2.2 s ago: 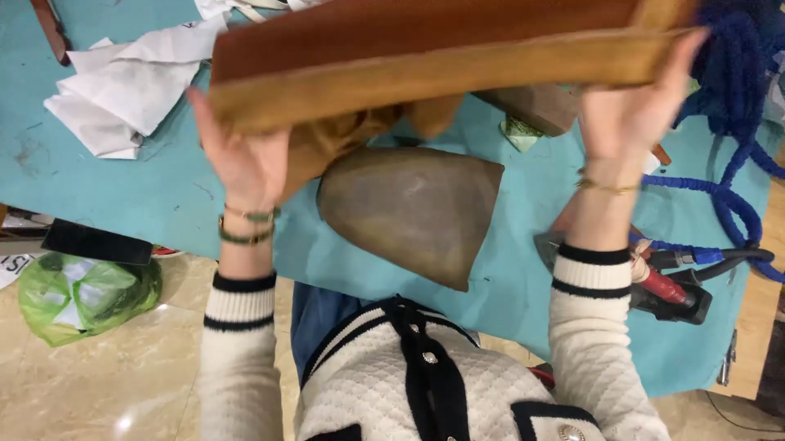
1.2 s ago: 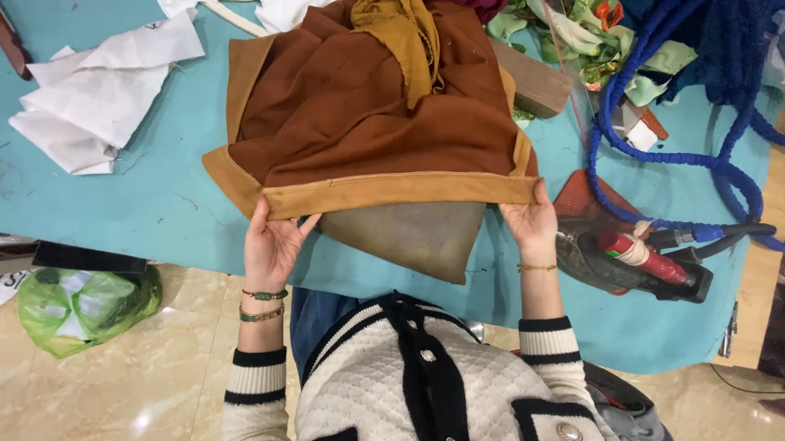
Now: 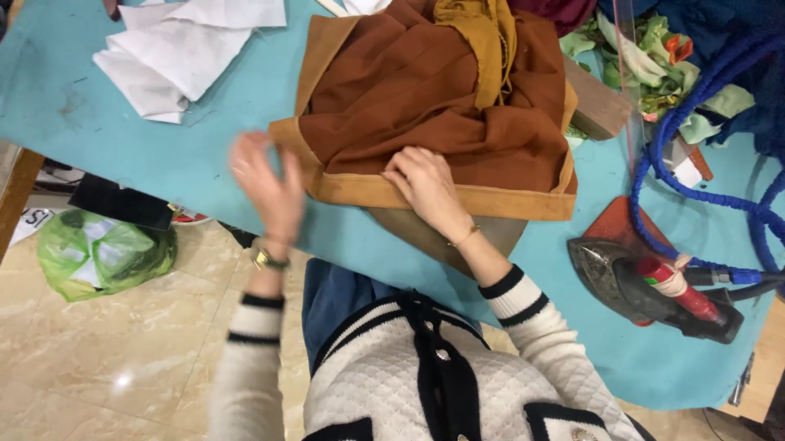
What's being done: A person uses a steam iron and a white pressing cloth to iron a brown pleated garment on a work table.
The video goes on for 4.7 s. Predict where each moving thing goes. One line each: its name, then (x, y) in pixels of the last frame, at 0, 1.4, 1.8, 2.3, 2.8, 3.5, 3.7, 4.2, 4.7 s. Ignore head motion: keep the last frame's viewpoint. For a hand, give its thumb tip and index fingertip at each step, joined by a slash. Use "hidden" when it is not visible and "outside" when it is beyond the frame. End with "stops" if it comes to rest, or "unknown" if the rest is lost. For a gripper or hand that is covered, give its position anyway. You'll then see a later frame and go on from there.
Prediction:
white pressing cloth: (178, 51) (196, 47) (394, 185) (422, 178) (459, 202) (466, 218) (472, 199) (467, 230) (467, 230)
steam iron with red handle and blue hose: (656, 289) (656, 289) (656, 289) (656, 289) (656, 289) (647, 287) (641, 289) (511, 222) (428, 197)
left hand: (287, 150)/(274, 141) (191, 55)/(192, 53) (511, 294)/(517, 281) (472, 247)/(474, 238) (470, 243)/(462, 205) (457, 204)/(462, 201) (474, 168)/(483, 115) (396, 177)/(410, 154) (323, 190)/(329, 180)
right hand: (383, 174)/(390, 175) (541, 227)/(531, 210) (546, 214)/(493, 202) (525, 219)/(526, 217) (471, 236)/(467, 206) (643, 294)/(661, 280) (633, 295)/(656, 285) (483, 232)/(513, 211) (382, 209)/(414, 176)

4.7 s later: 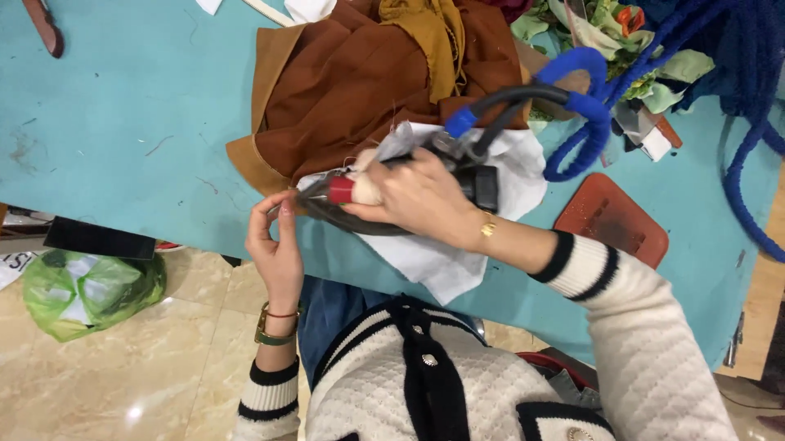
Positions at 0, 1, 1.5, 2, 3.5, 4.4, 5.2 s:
white pressing cloth: (435, 227) (435, 227) (435, 227) (435, 227) (435, 227) (435, 227) (170, 12)
steam iron with red handle and blue hose: (390, 198) (376, 199) (452, 200) (440, 205) (392, 194) (605, 242) (642, 263)
left hand: (284, 203)/(290, 192) (308, 241)/(312, 233) (344, 245)/(348, 236) (338, 249)/(340, 242) (334, 230)/(314, 207) (433, 252)/(428, 258) (109, 9)/outside
right hand: (345, 216)/(376, 179) (334, 208)/(371, 169) (430, 202)/(454, 170) (411, 208)/(440, 179) (352, 212)/(384, 180) (614, 219)/(625, 223) (582, 228)/(602, 209)

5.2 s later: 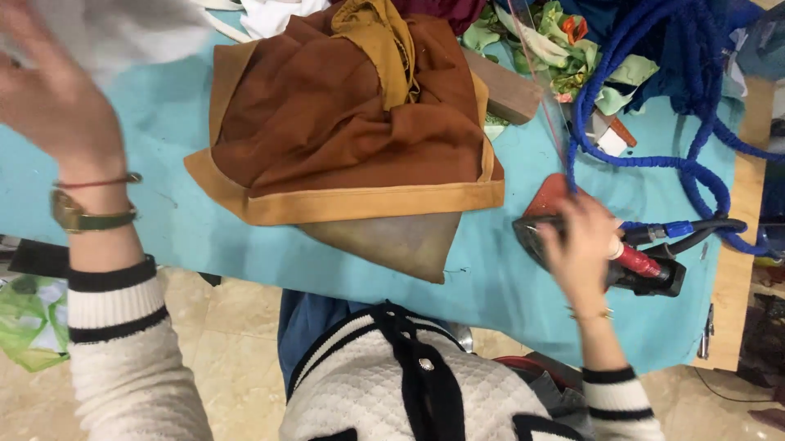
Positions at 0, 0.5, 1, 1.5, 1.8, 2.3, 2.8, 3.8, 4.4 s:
brown pleated garment with tan hem: (350, 123) (351, 114) (338, 111) (316, 120) (328, 62) (387, 25) (366, 104) (356, 103) (356, 103)
white pressing cloth: (110, 27) (101, 91) (101, 91) (101, 91) (101, 91) (101, 91) (101, 91) (101, 91) (85, 150)
left hand: (34, 22)/(40, 6) (404, 243)/(408, 225) (338, 176)/(354, 187) (184, 190)/(243, 160) (155, 25)/(162, 13) (256, 63)/(254, 22) (309, 194)/(275, 178) (224, 179)/(199, 159) (146, 174)/(139, 169)
right hand: (539, 224)/(556, 205) (485, 199)/(479, 180) (418, 203)/(414, 189) (426, 140)/(422, 138) (506, 29)/(494, 29) (575, 47)/(577, 11) (529, 179)/(534, 143) (394, 215)/(396, 177) (364, 235)/(339, 219)

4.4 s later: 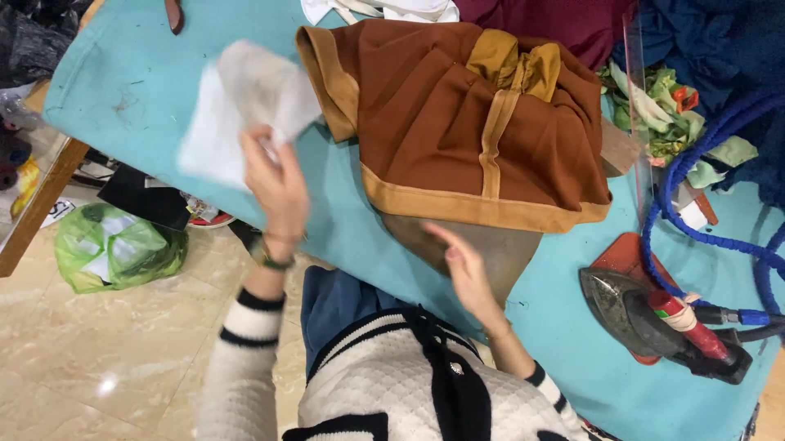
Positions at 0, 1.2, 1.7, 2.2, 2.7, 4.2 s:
white pressing cloth: (245, 110) (431, 275) (521, 316) (527, 271) (493, 212) (480, 217)
steam iron with red handle and blue hose: (662, 323) (662, 323) (662, 323) (662, 323) (662, 323) (505, 222)
left hand: (281, 143)/(277, 137) (432, 266)/(423, 260) (516, 327)/(520, 305) (436, 232)/(437, 216) (437, 176)/(433, 148) (418, 245)/(401, 218)
right hand: (454, 245)/(428, 223) (522, 266)/(522, 261) (546, 311)/(542, 300) (618, 240)/(619, 228) (461, 239)/(463, 200) (479, 214)/(505, 193)

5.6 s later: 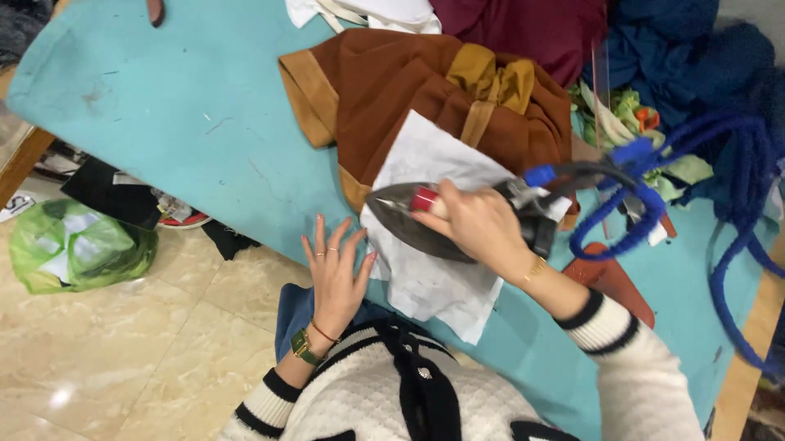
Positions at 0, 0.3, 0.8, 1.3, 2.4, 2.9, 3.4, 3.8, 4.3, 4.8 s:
brown pleated garment with tan hem: (435, 110) (435, 110) (435, 110) (435, 110) (435, 110) (435, 110) (435, 110) (435, 110) (467, 141) (429, 139)
white pressing cloth: (448, 227) (448, 227) (448, 227) (448, 227) (448, 227) (460, 233) (186, 79) (236, 89) stops
steam iron with red handle and blue hose: (451, 220) (457, 221) (541, 244) (451, 214) (514, 240) (607, 329) (633, 336) (639, 338) stops
left hand: (374, 253)/(365, 232) (383, 257)/(373, 235) (426, 246)/(411, 206) (392, 236)/(377, 206) (387, 251)/(355, 217) (381, 248)/(380, 243) (143, 100)/(142, 119) (378, 199)/(368, 174) (442, 223)/(472, 228) (290, 177)/(348, 149)
right hand: (418, 222)/(448, 201) (417, 217)/(447, 199) (517, 235)/(547, 228) (400, 218)/(430, 196) (489, 247)/(512, 229) (616, 306)/(618, 309) (646, 305)/(649, 301) (526, 257)/(540, 228) (509, 270)/(510, 262) (486, 229)/(435, 221)

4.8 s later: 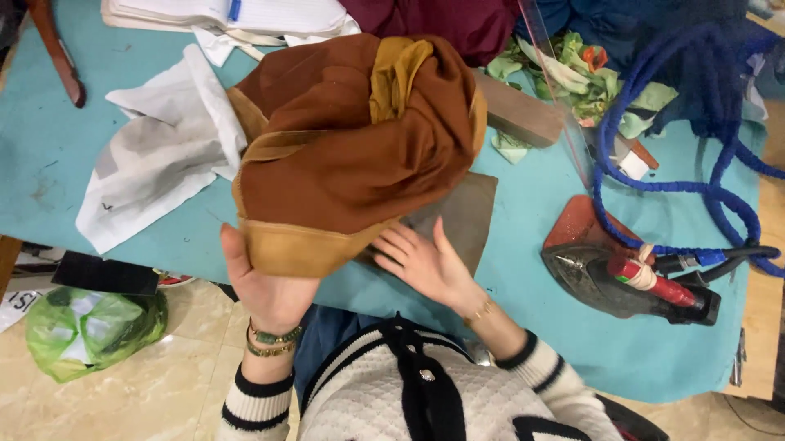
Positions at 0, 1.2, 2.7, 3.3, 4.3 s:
brown pleated garment with tan hem: (350, 147) (417, 59) (381, 134) stops
white pressing cloth: (159, 149) (159, 149) (159, 149) (159, 149) (255, 249)
left hand: (216, 225)/(265, 181) (218, 13)/outside (317, 214)/(306, 202) (270, 238)/(258, 230) (344, 265)/(349, 254)
right hand: (441, 216)/(391, 220) outside (521, 227)/(544, 218) (470, 225)/(470, 200) (428, 264)/(383, 261)

